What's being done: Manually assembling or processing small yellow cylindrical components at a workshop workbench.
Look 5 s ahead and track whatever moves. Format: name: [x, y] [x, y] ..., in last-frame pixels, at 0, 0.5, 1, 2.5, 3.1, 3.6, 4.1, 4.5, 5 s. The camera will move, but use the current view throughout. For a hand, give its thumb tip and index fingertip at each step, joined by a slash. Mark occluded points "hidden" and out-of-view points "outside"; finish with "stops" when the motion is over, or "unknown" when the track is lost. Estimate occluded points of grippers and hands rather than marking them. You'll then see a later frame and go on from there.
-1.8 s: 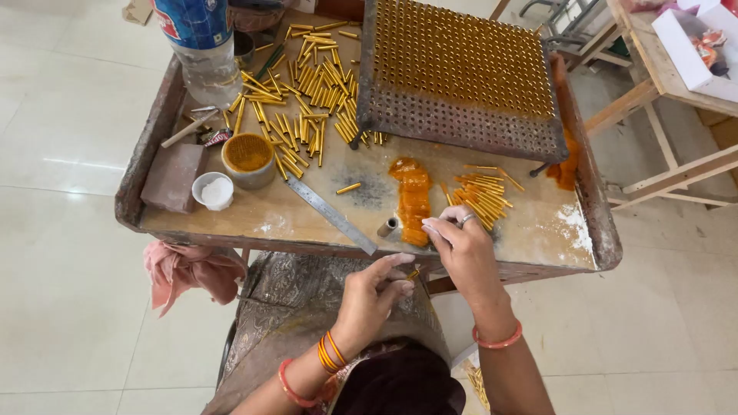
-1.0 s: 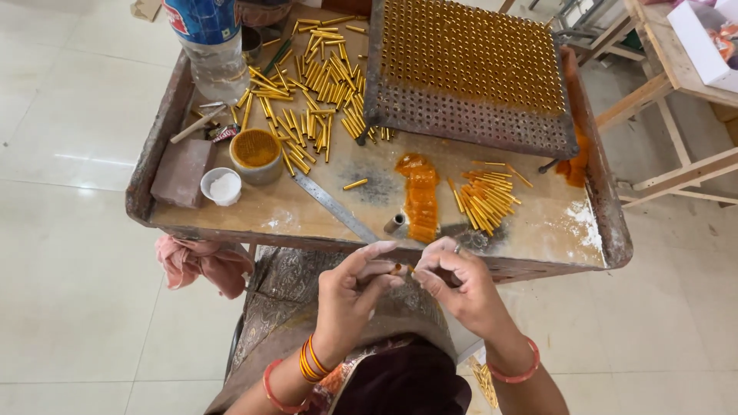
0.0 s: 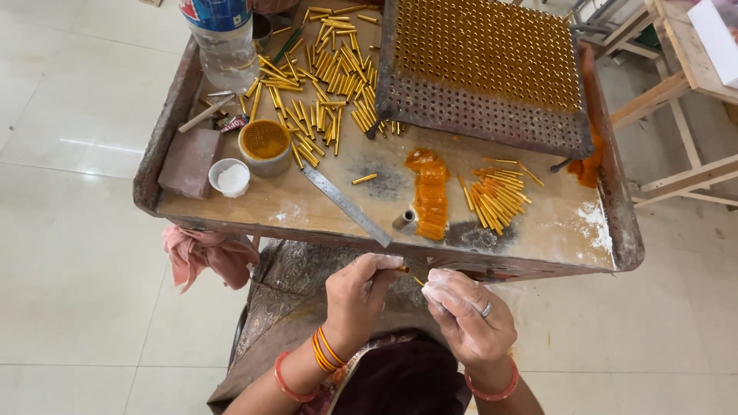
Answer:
small gold tube: [400, 269] [411, 277] hidden hidden hidden hidden [420, 265] [446, 280] [438, 280]
orange film piece: [419, 281] [419, 279] hidden hidden hidden hidden [410, 267] [430, 283] [421, 279]
left hand: [395, 269]/[396, 263] [392, 275]/[399, 269] [395, 277]/[395, 271] [374, 214]/[371, 206] [381, 224]/[382, 214] [390, 286]/[416, 297] [417, 262]/[442, 275] [422, 293]/[417, 267] [416, 294]/[411, 274]
right hand: [427, 291]/[435, 284] [426, 285]/[432, 273] [407, 286]/[411, 264] [399, 229]/[408, 213] [396, 227]/[410, 212] [394, 232]/[407, 209] [435, 265]/[436, 256] [462, 277]/[456, 274] [461, 282]/[460, 278]

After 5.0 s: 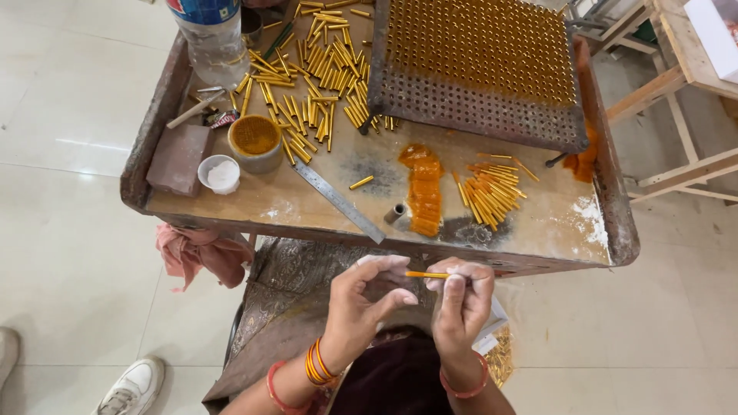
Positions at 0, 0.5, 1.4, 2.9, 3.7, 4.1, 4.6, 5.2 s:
small gold tube: [431, 274] [400, 280] [385, 270] [387, 245] hidden hidden hidden hidden
small gold tube: [361, 182] [361, 182] [361, 182] [361, 182] [409, 241] [429, 265] [388, 234] [390, 252]
orange film piece: [414, 273] [393, 275] [379, 263] [379, 240] hidden hidden hidden hidden
orange film piece: hidden hidden hidden hidden hidden hidden [427, 237] [408, 278]
left hand: [409, 288]/[404, 269] [386, 281]/[385, 261] [341, 250]/[355, 240] [365, 252]/[349, 222] [398, 239]/[406, 228] [422, 272]/[425, 233] [392, 271]/[393, 243] [395, 264]/[402, 272]
right hand: [454, 277]/[454, 272] [404, 294]/[410, 277] [391, 286]/[387, 273] [393, 259]/[393, 243] [444, 209]/[444, 199] [441, 211]/[444, 201] [437, 248]/[439, 237] [403, 289]/[413, 266]

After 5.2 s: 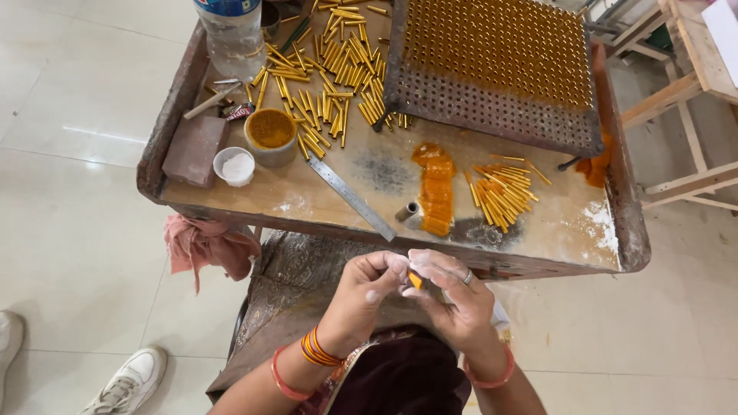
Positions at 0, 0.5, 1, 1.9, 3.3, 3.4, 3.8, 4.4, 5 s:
small gold tube: [398, 252] [401, 266] [410, 268] hidden [417, 273] [419, 277] [413, 293] [407, 266] [421, 260]
orange film piece: [415, 279] [437, 270] [426, 269] hidden [417, 269] [419, 275] [419, 274] hidden hidden
left hand: [401, 265]/[408, 273] [396, 271]/[396, 255] [392, 269]/[396, 262] [385, 265]/[384, 256] [415, 285]/[418, 278] [419, 289]/[420, 278] [417, 289]/[424, 274] [393, 269]/[395, 261] [393, 271]/[397, 267]
right hand: [409, 290]/[420, 267] [441, 269]/[438, 265] [426, 269]/[429, 264] [421, 230]/[425, 223] [424, 272]/[425, 275] [427, 269]/[428, 273] [428, 266]/[427, 268] [440, 251]/[443, 249] [419, 230]/[424, 222]

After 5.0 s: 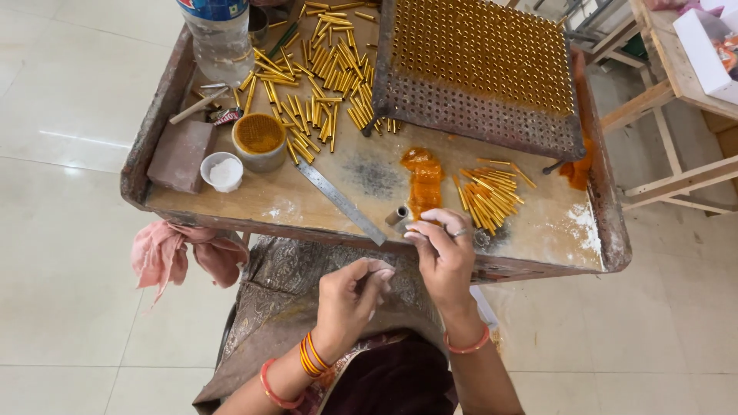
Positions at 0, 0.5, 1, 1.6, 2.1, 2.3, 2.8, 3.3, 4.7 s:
small gold tube: [413, 263] [426, 258] [410, 209] hidden hidden hidden hidden [420, 237] [403, 284]
small gold tube: hidden hidden hidden hidden [362, 140] [359, 159] [360, 176] [361, 194] [361, 194]
left hand: [385, 273]/[389, 270] [413, 276]/[406, 267] [368, 234]/[361, 219] [334, 133]/[335, 134] [357, 176]/[365, 162] [354, 176]/[362, 143] [368, 207]/[370, 195] [398, 266]/[422, 284] [404, 289]/[402, 284]
right hand: [411, 232]/[415, 225] [441, 251]/[437, 247] [410, 213]/[422, 199] [401, 220]/[414, 204] [393, 228]/[410, 211] [393, 229]/[406, 213] [394, 230]/[408, 210] [434, 236]/[439, 227] [409, 300]/[416, 289]

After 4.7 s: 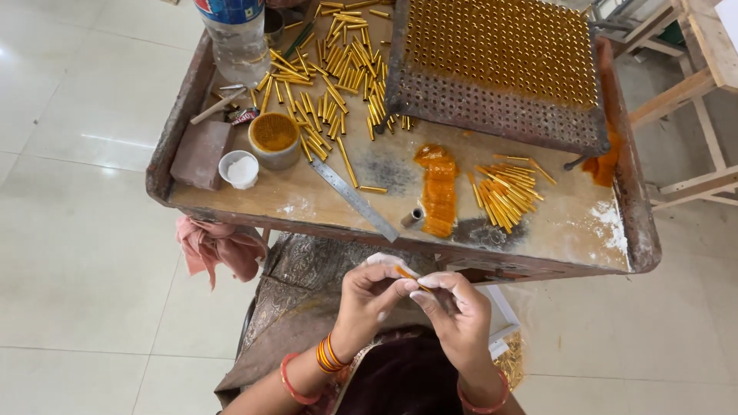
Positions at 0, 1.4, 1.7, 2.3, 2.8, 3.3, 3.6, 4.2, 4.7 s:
small gold tube: [413, 280] [398, 249] [399, 244] [395, 242] [474, 222] hidden hidden hidden hidden
small gold tube: [372, 189] [372, 189] [372, 189] [372, 189] [372, 189] [413, 244] [436, 275] [414, 251] [391, 225]
orange film piece: [402, 272] [389, 244] [391, 237] [387, 235] [466, 218] hidden hidden hidden hidden
left hand: [414, 285]/[412, 280] [372, 253]/[360, 218] [376, 252]/[362, 216] [377, 252]/[363, 218] [365, 223]/[366, 202] [378, 213]/[381, 197] [431, 284]/[435, 243] [423, 291]/[436, 288] [401, 269]/[397, 234]
right hand: [419, 296]/[427, 285] [406, 261]/[406, 247] [406, 256]/[406, 242] [402, 255]/[402, 243] [476, 232]/[480, 220] [451, 211]/[456, 202] [450, 210]/[452, 203] [451, 211]/[456, 205] [441, 246]/[443, 238]

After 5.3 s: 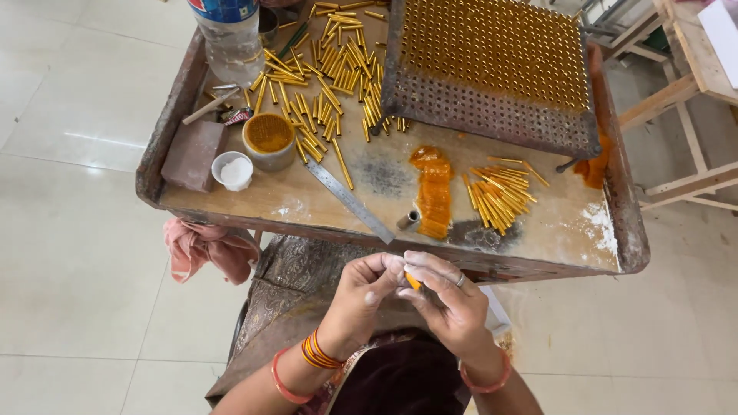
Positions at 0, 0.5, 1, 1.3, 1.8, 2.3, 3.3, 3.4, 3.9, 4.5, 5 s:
small gold tube: [396, 252] [403, 269] [413, 269] [412, 264] [410, 256] [429, 267] [422, 269] [398, 261] [404, 271] [420, 277] [415, 281]
orange film piece: [413, 280] [435, 268] [427, 270] [425, 270] [421, 270] [417, 270] [410, 263] [391, 255] [403, 257] [420, 273] [417, 272]
left hand: [398, 266]/[406, 272] [393, 274]/[398, 263] [394, 273]/[398, 265] [395, 272]/[397, 262] [399, 274]/[391, 250] [399, 260]/[423, 276] [418, 281]/[424, 270] [402, 267]/[408, 271] [404, 276]/[411, 269] [419, 287]/[422, 278] [417, 288]/[426, 273]
right hand: [398, 298]/[410, 270] [434, 269]/[431, 265] [420, 271]/[424, 265] [413, 273]/[414, 258] [413, 256]/[419, 245] [433, 264]/[436, 255] [443, 281]/[448, 276] [424, 282]/[433, 275] [430, 236]/[439, 230] [427, 269]/[428, 271] [443, 260]/[440, 265]

